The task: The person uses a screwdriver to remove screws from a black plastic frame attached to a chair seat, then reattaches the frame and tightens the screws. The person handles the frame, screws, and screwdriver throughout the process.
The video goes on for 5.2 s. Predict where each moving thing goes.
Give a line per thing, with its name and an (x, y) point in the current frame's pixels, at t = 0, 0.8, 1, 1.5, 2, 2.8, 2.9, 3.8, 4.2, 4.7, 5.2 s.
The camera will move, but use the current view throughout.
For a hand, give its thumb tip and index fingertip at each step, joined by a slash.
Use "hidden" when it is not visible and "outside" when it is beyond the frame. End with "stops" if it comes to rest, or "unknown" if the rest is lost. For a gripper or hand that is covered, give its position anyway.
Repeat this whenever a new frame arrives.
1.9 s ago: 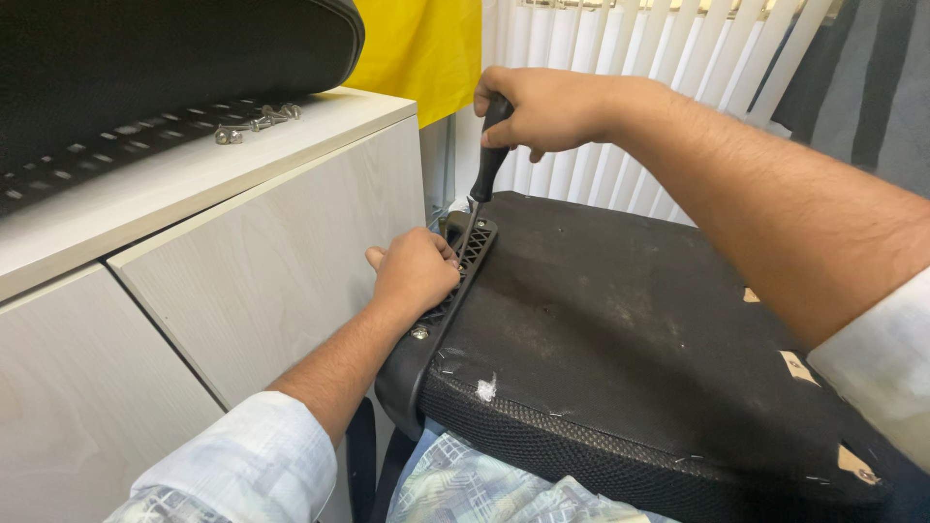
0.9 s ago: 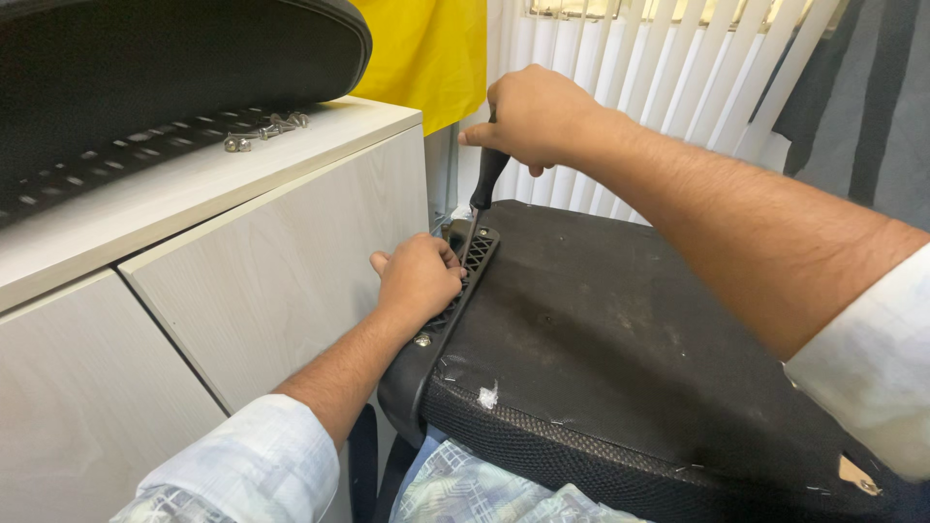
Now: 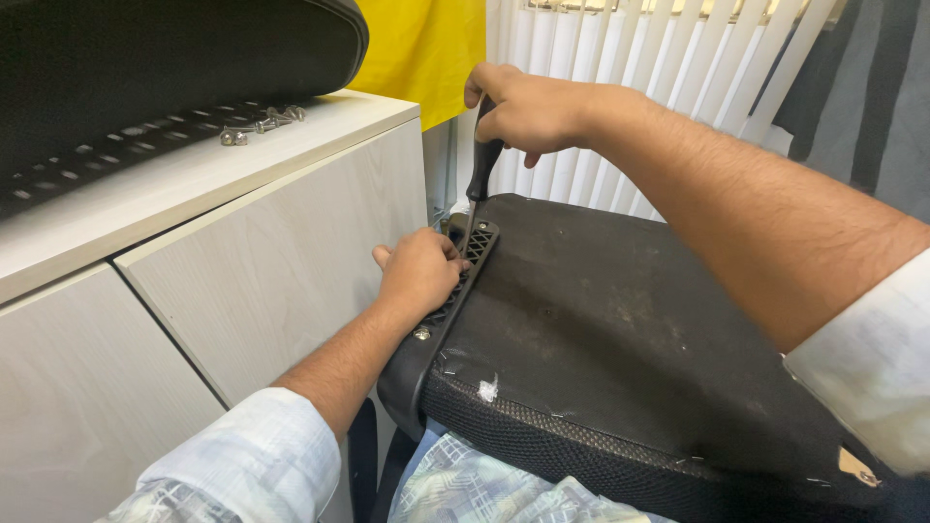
left hand: (464, 263)/(455, 271) (446, 269)/(453, 273) stops
right hand: (476, 134)/(471, 98) (472, 132)/(494, 120) (488, 132)/(525, 132) (463, 134)/(500, 120) (469, 136)/(502, 125) (476, 124)/(499, 110) (477, 133)/(483, 104) (461, 138)/(476, 120) (467, 132)/(468, 120) (453, 134)/(479, 132) (478, 152)/(487, 124)

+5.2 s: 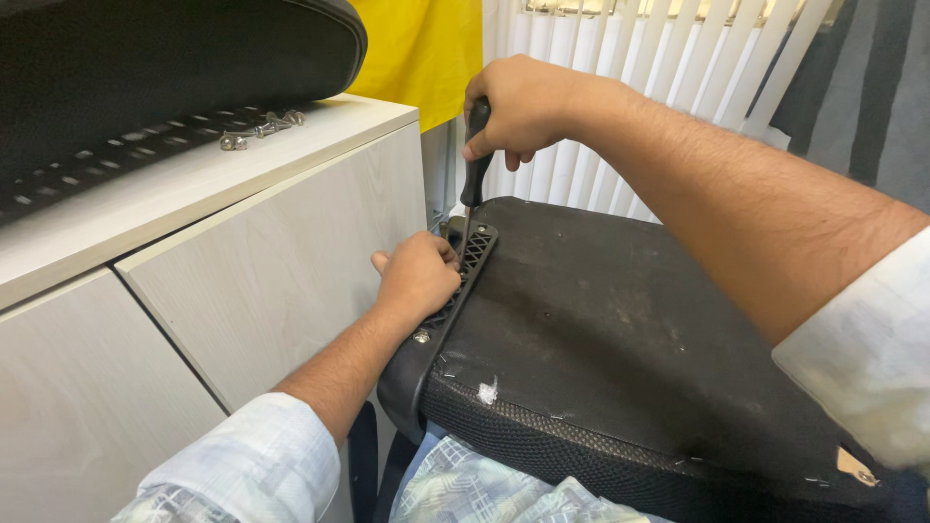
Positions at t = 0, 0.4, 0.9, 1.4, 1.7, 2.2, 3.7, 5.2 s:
left hand: (451, 268)/(454, 275) (457, 268)/(454, 277) (447, 271)/(453, 278) (459, 262)/(460, 264) (456, 256)/(458, 259) (457, 259)/(460, 265) (466, 261)/(464, 265) (464, 233)/(478, 225)
right hand: (476, 154)/(485, 126) (460, 141)/(515, 143) (488, 170)/(482, 134) (484, 174)/(460, 147) (483, 167)/(462, 138) (482, 165)/(462, 136) (471, 162)/(465, 126) (470, 146)/(470, 112)

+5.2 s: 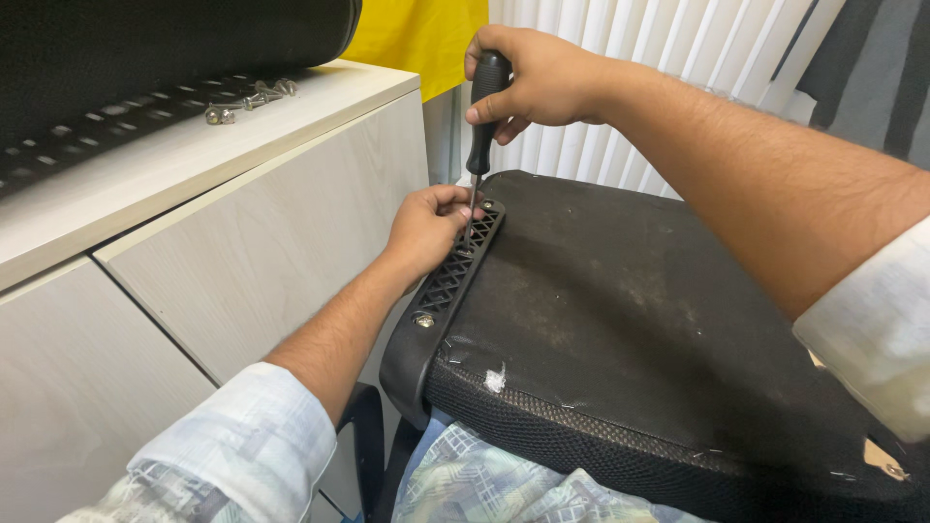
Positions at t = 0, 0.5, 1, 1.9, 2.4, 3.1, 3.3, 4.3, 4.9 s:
left hand: (468, 210)/(482, 201) (468, 208)/(481, 200) (503, 156)/(497, 159) (511, 147)/(494, 166) (515, 151)/(493, 174) (505, 156)/(486, 181) (502, 161)/(486, 182) (506, 155)/(498, 180) (509, 156)/(491, 184)
right hand: (474, 116)/(475, 77) (471, 112)/(477, 77) (462, 128)/(484, 94) (453, 102)/(479, 80) (464, 111)/(485, 81) (456, 105)/(477, 64) (462, 106)/(490, 77) (471, 104)/(494, 61) (475, 100)/(464, 67)

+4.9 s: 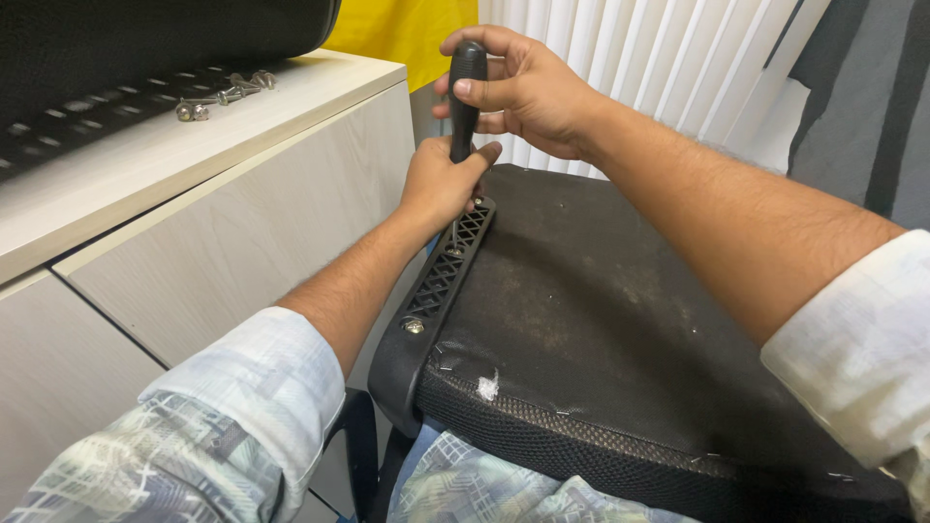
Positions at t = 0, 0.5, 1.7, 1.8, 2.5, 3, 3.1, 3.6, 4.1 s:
black-handled flathead screwdriver: (461, 142) (463, 141) (472, 140) (486, 134) (510, 125) (506, 131) (503, 133) (503, 130) (488, 131)
left hand: (497, 146)/(479, 176) (497, 144)/(479, 171) (497, 159)/(492, 162) (458, 143)/(468, 143) (469, 212)/(482, 233) (470, 210)/(484, 232) (469, 211)/(483, 232) (471, 211)/(484, 233) (458, 184)/(446, 149)
right hand: (457, 88)/(446, 52) (460, 88)/(447, 50) (452, 99)/(464, 76) (473, 91)/(488, 65) (505, 91)/(532, 59) (496, 99)/(526, 73) (491, 101)/(520, 73) (489, 96)/(518, 72) (476, 96)/(489, 78)

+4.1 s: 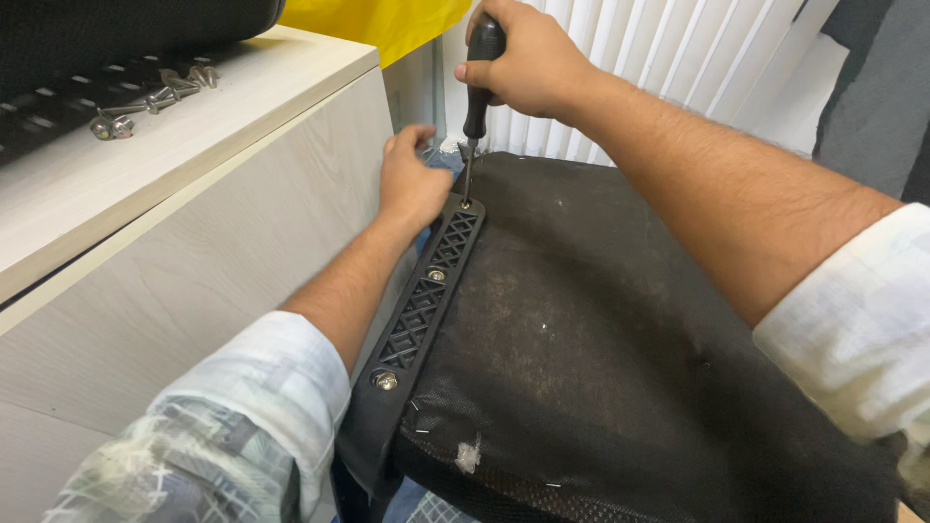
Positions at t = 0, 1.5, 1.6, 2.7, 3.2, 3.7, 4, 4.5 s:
black-handled flathead screwdriver: (477, 113) (493, 121) (488, 118) (489, 121) (482, 129) (515, 169) (544, 233) (524, 240)
left hand: (444, 171)/(430, 130) (471, 188)/(480, 225) (469, 190)/(486, 228) (474, 190)/(491, 225) (471, 193)/(491, 224) (461, 228)/(459, 260) (407, 331)/(409, 292) (393, 368)/(406, 295)
right hand: (461, 72)/(476, 48) (478, 44)/(489, 55) (465, 44)/(473, 60) (475, 59)/(488, 73) (466, 58)/(476, 74) (503, 76)/(501, 79) (496, 161)/(497, 154) (471, 175)/(468, 165)

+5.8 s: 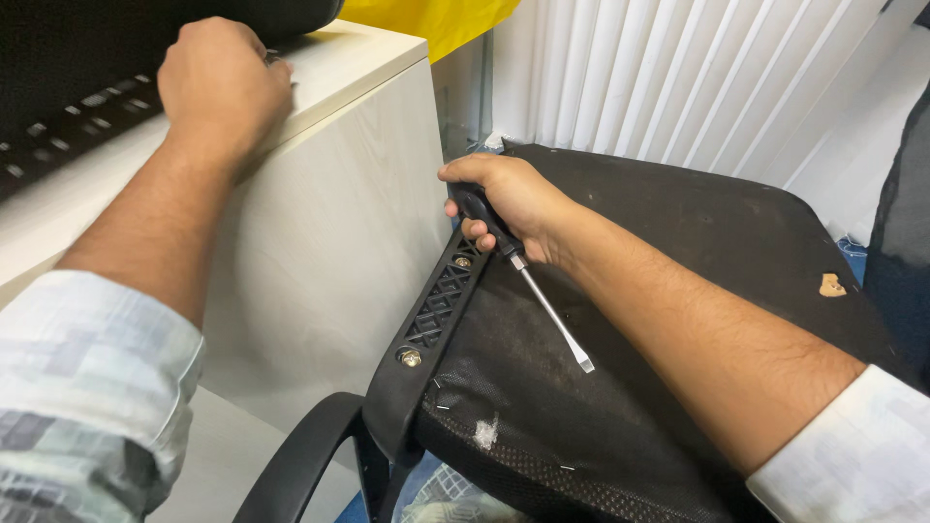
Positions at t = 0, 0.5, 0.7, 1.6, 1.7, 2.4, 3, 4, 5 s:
black-handled flathead screwdriver: (510, 247) (566, 281) (578, 286) (590, 289) (590, 288) (593, 295) (591, 301) (593, 297) (595, 292)
black plastic lattice armrest frame: hidden hidden hidden (479, 208) (480, 207) (481, 219) (476, 217) (536, 141) (566, 129)
left hand: (282, 70)/(260, 62) (437, 106)/(428, 105) (483, 181)/(467, 191) (480, 193)/(463, 199) (488, 179)/(465, 185) (493, 180)/(476, 187) (492, 181)/(479, 182) (532, 168)/(527, 162) (583, 141)/(569, 122)
right hand: (445, 167)/(444, 180) (523, 227)/(519, 218) (540, 237)/(543, 223) (570, 223)/(601, 215) (569, 221)/(595, 218) (562, 235)/(603, 214) (562, 243)/(594, 220) (573, 243)/(604, 224) (578, 243)/(607, 210)

